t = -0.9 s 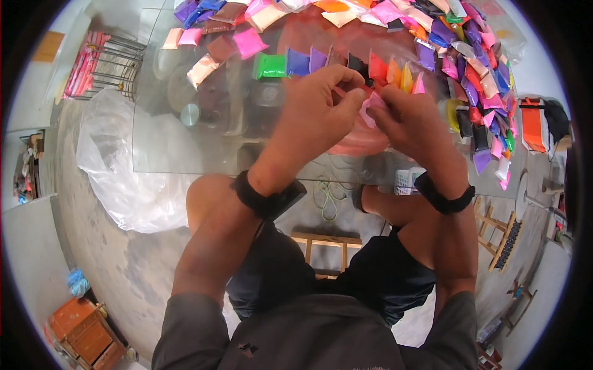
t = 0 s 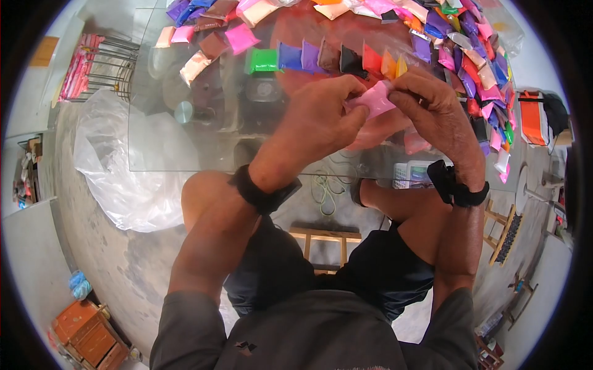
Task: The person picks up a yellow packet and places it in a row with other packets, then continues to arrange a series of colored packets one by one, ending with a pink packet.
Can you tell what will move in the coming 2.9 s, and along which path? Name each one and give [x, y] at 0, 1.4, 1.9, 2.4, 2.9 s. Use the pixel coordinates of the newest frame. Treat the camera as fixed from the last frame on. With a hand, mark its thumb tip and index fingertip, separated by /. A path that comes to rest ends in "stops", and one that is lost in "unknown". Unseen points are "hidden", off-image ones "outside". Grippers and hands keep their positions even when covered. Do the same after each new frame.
light pink packet: [375, 100] [437, 100] [431, 97] [426, 92] [427, 91]
left hand: [366, 106]/[362, 92] [371, 121]/[366, 113] stops
right hand: [394, 94]/[395, 90] [456, 90]/[449, 83] [449, 86]/[441, 79] [439, 81]/[429, 66] [433, 101]/[434, 84]

